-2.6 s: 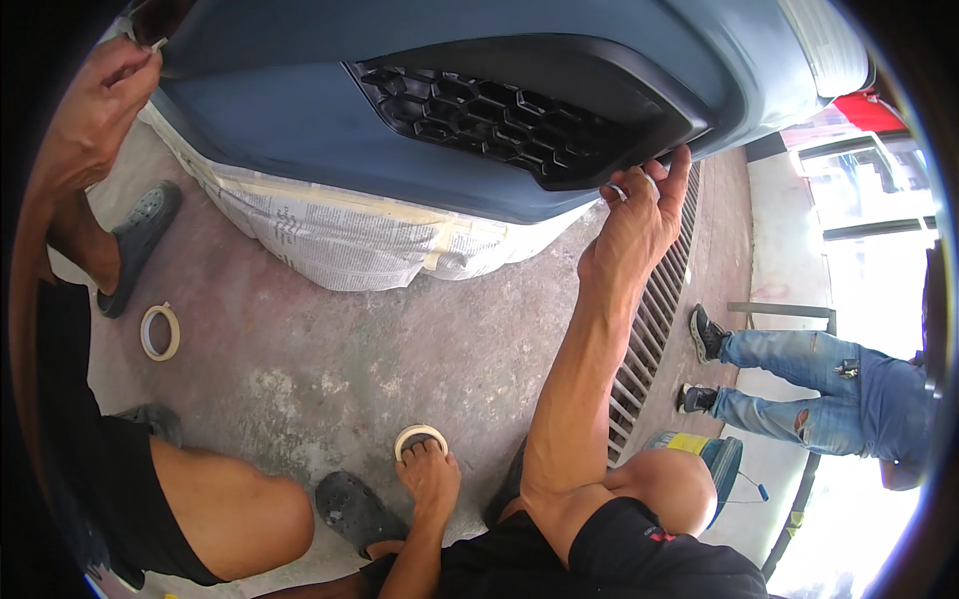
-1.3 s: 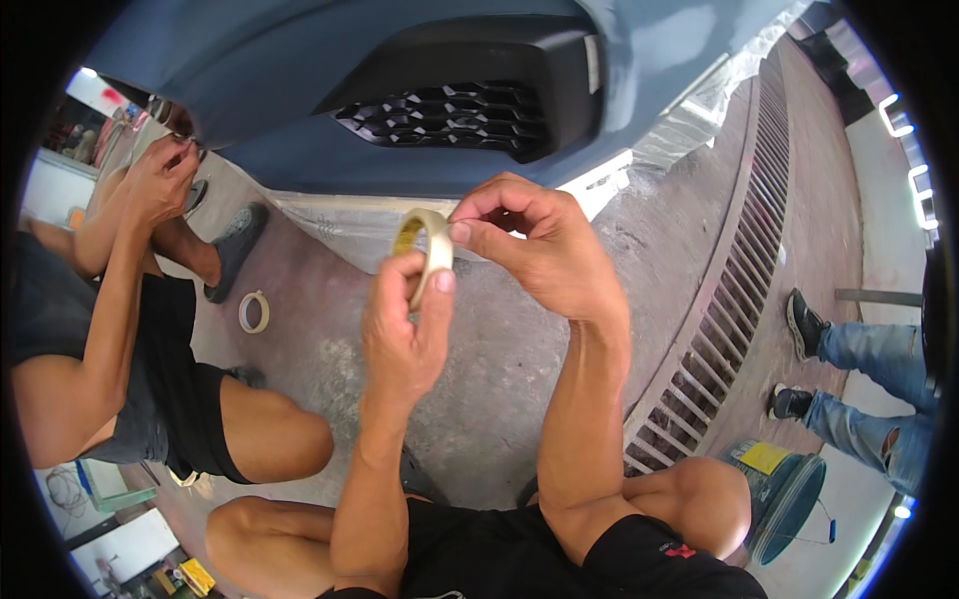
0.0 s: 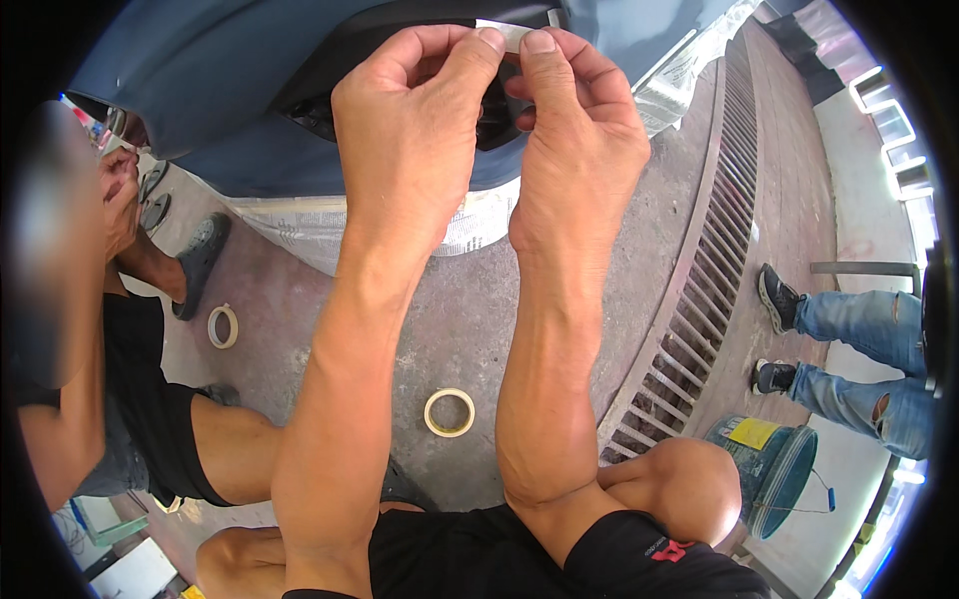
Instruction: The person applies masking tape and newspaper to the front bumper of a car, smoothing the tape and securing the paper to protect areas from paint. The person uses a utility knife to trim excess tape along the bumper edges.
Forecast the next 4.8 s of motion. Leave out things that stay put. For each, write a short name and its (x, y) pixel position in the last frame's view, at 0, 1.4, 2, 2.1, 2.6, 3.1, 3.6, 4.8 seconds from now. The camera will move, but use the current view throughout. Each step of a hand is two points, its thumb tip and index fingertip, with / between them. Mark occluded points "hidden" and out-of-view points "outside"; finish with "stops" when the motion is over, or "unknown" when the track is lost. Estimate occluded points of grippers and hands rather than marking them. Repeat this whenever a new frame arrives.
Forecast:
short strip of masking tape: (506, 36) outside outside outside outside outside outside outside
left hand: (500, 34)/(486, 48) (465, 35)/(507, 8) (464, 19)/outside (470, 18)/outside (460, 22)/outside (504, 2)/(484, 39) outside/(510, 10) outside/(507, 19)
right hand: (542, 37)/(537, 42) (562, 20)/(540, 37) (567, 22)/(526, 34) (566, 21)/(532, 31) (555, 16)/(530, 28) (552, 18)/(528, 30) (553, 11)/(542, 18) (563, 13)/(534, 27)

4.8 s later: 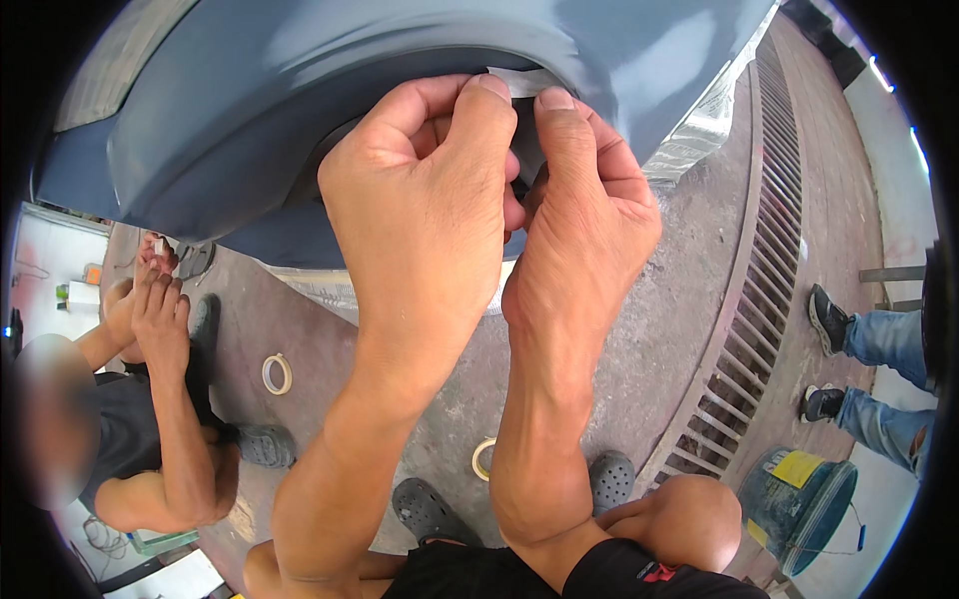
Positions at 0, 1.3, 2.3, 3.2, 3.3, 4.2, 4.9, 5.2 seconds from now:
putty knife with black handle: hidden hidden hidden (295, 502) (295, 502) (306, 515) (347, 438) (584, 249)
left hand: (498, 82)/(507, 109) (506, 80)/(499, 118) (514, 80)/(505, 116) (395, 349)/(400, 374) (408, 386)/(409, 399) (363, 532)/(343, 505) (408, 457)/(396, 417) (637, 364)/(591, 295)
right hand: (573, 91)/(543, 108) (565, 89)/(537, 105) (572, 94)/(542, 101) (607, 154)/(589, 143) (610, 163)/(595, 149) (542, 208)/(559, 171) (553, 238)/(543, 222) (488, 260)/(570, 192)

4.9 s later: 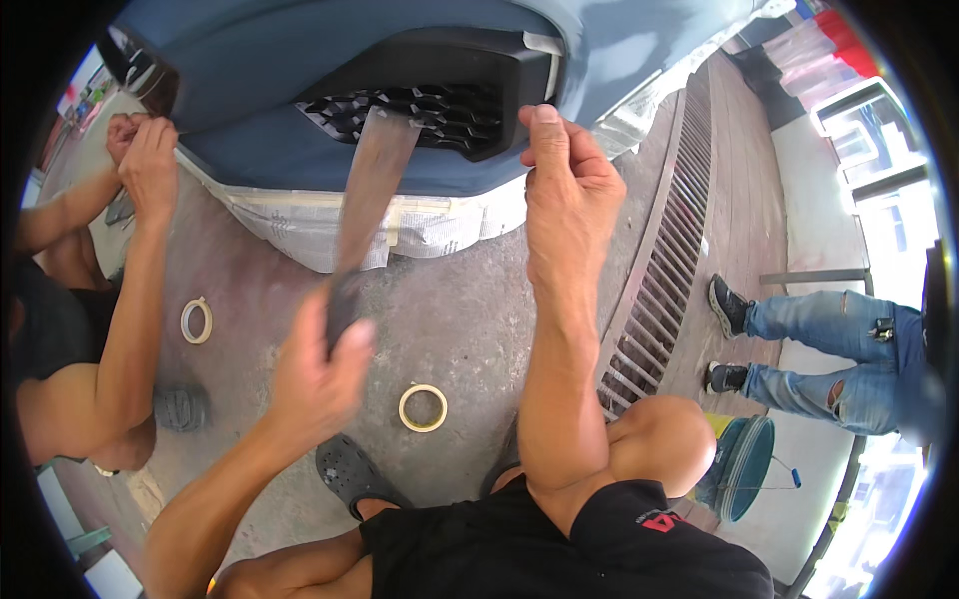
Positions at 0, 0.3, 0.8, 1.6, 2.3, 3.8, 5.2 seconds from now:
putty knife with black handle: (354, 255) (545, 154) (588, 120) (598, 119) (585, 124) (599, 117) (565, 119)
left hand: (372, 338)/(357, 301) (589, 225)/(550, 182) (634, 214)/(583, 148) (613, 209)/(577, 145) (603, 215)/(590, 161) (634, 220)/(607, 166) (564, 189)/(547, 145)
right hand: (547, 116)/(527, 122) (517, 108)/(551, 103) (532, 120)/(576, 88) (521, 117)/(579, 85) (503, 133)/(581, 84) (523, 113)/(587, 84) (491, 117)/(576, 85)

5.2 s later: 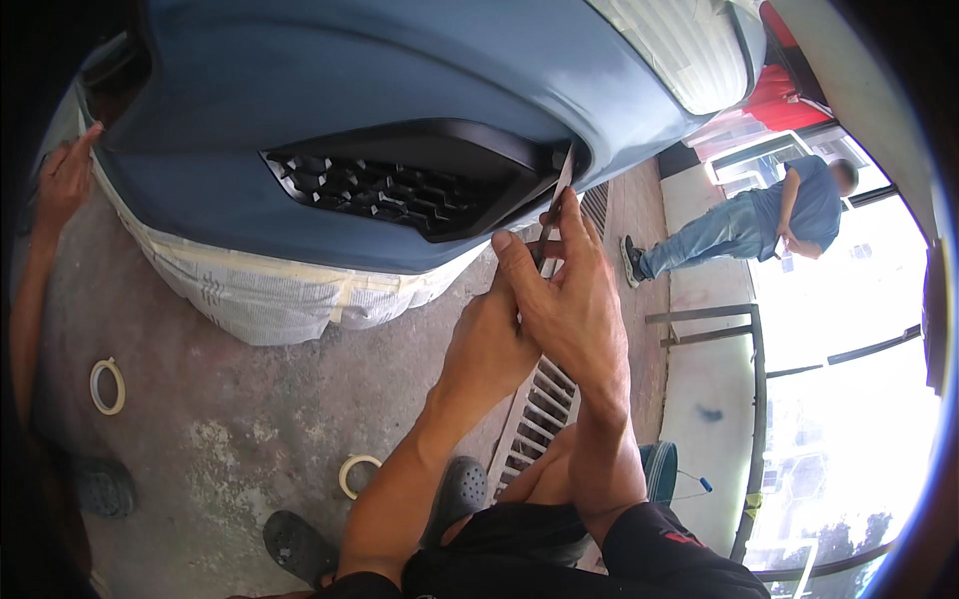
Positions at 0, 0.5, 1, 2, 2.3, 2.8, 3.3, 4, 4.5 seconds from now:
putty knife with black handle: (545, 232) (538, 249) (470, 233) (480, 154) (486, 143) (492, 143) (557, 124) (519, 143) (516, 187)
left hand: (546, 306)/(529, 257) (530, 315)/(513, 266) (433, 272)/(395, 203) (473, 161)/(431, 96) (487, 148)/(440, 76) (489, 149)/(434, 68) (554, 158)/(528, 48) (521, 172)/(480, 70) (505, 218)/(479, 134)
right hand: (507, 240)/(569, 207) (505, 249)/(546, 213) (584, 210)/(542, 230) (576, 187)/(546, 199) (580, 186)/(537, 197) (577, 189)/(536, 197) (576, 189)/(541, 194) (575, 195)/(541, 202) (558, 197)/(525, 201)

